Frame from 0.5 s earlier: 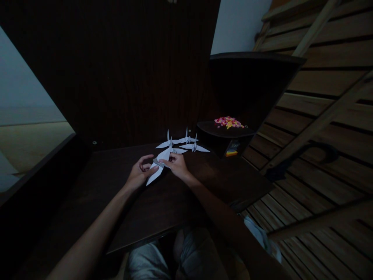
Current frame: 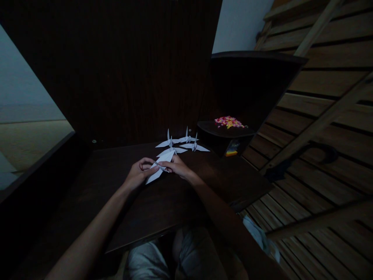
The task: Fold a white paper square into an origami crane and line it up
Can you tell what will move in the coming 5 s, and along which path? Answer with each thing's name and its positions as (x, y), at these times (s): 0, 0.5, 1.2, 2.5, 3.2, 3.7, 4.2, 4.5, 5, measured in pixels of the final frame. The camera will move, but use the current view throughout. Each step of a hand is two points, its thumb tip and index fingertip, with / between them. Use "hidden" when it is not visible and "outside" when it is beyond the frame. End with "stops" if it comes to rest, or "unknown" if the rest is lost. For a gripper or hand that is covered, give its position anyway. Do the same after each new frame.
right hand: (158, 163)/(161, 166) (159, 161)/(164, 166) (163, 157)/(165, 161) (164, 154)/(167, 159) (158, 162)/(161, 164) (162, 158)/(164, 161) stops

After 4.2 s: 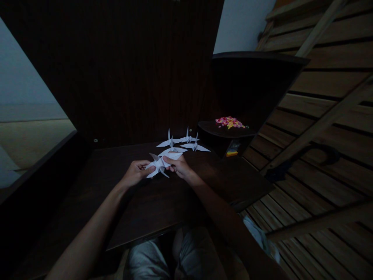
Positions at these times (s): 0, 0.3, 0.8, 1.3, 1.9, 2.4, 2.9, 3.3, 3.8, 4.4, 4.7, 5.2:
white origami crane: (159, 164) (159, 164) (160, 165) (161, 164) (160, 163) (161, 164) (163, 164) (162, 163) (162, 163) (160, 161) (164, 165) (177, 160)
right hand: (163, 158)/(166, 160) (163, 158)/(166, 160) (164, 159)/(166, 161) (165, 158)/(167, 160) (165, 156)/(167, 158) (164, 156)/(168, 158) (168, 150)/(169, 155) (166, 153)/(168, 160) (167, 154)/(163, 156) (166, 163)/(164, 163) (171, 169)/(166, 169) (184, 161)/(184, 165)

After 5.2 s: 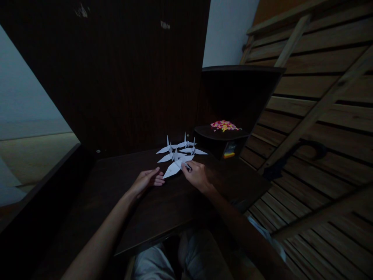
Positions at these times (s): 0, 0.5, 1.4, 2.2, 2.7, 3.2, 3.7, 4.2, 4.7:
white origami crane: (177, 165) (188, 161) (189, 160) (189, 160) (189, 160) (189, 160) (189, 160) (189, 160) (192, 160)
left hand: (160, 168)/(163, 175) (159, 170)/(161, 174) (147, 162)/(148, 163) (150, 193)/(149, 181) unknown
right hand: (184, 165)/(183, 169) (192, 160)/(192, 163) (203, 152)/(202, 151) (169, 191)/(166, 178) (168, 193)/(165, 179) (168, 192)/(165, 179) (172, 186)/(169, 182) (196, 167)/(197, 162) (191, 164)/(191, 161)

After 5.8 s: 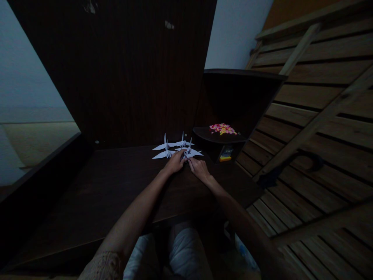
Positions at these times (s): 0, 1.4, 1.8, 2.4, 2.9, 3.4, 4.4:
left hand: (186, 159)/(187, 151) (186, 163)/(188, 153) (161, 173)/(165, 167) (141, 194)/(142, 181) stops
right hand: (189, 161)/(188, 160) (190, 165)/(194, 166) (190, 167)/(193, 168) (160, 184)/(158, 177) (157, 188)/(156, 174) stops

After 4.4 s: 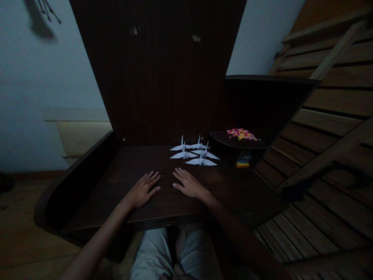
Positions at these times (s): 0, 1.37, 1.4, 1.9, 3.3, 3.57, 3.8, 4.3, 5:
white origami crane: (185, 155) (185, 155) (185, 155) (185, 155) (185, 155) (185, 155) (185, 155) (184, 154) (160, 162)
left hand: (160, 189)/(161, 177) (160, 189)/(162, 177) (160, 189)/(162, 177) (160, 189)/(162, 177) (160, 171)/(163, 165) (159, 165)/(163, 160) (155, 164)/(159, 159) (153, 163)/(157, 158) (157, 158)/(156, 152)

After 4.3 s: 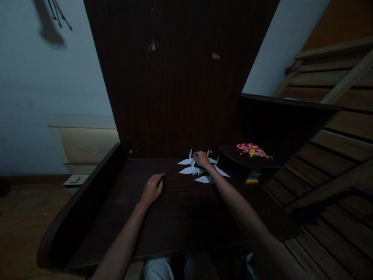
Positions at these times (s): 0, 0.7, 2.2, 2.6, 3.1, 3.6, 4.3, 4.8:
white origami crane: (193, 170) (171, 181) (163, 172) (165, 170) (164, 174) (164, 172) (163, 168) (162, 168)
left hand: (162, 181)/(166, 174) (168, 177)/(166, 169) (153, 173)/(151, 169) (155, 170)/(149, 165) (160, 174)/(160, 173) (156, 170)/(155, 167) (157, 173)/(156, 166) (159, 173)/(157, 167)
right hand: (196, 157)/(192, 157) (173, 167)/(169, 164) (172, 172)/(172, 172) (172, 172)/(171, 169) (169, 176)/(169, 171) (175, 172)/(176, 168) (175, 168)/(171, 162) (170, 168)/(177, 158)

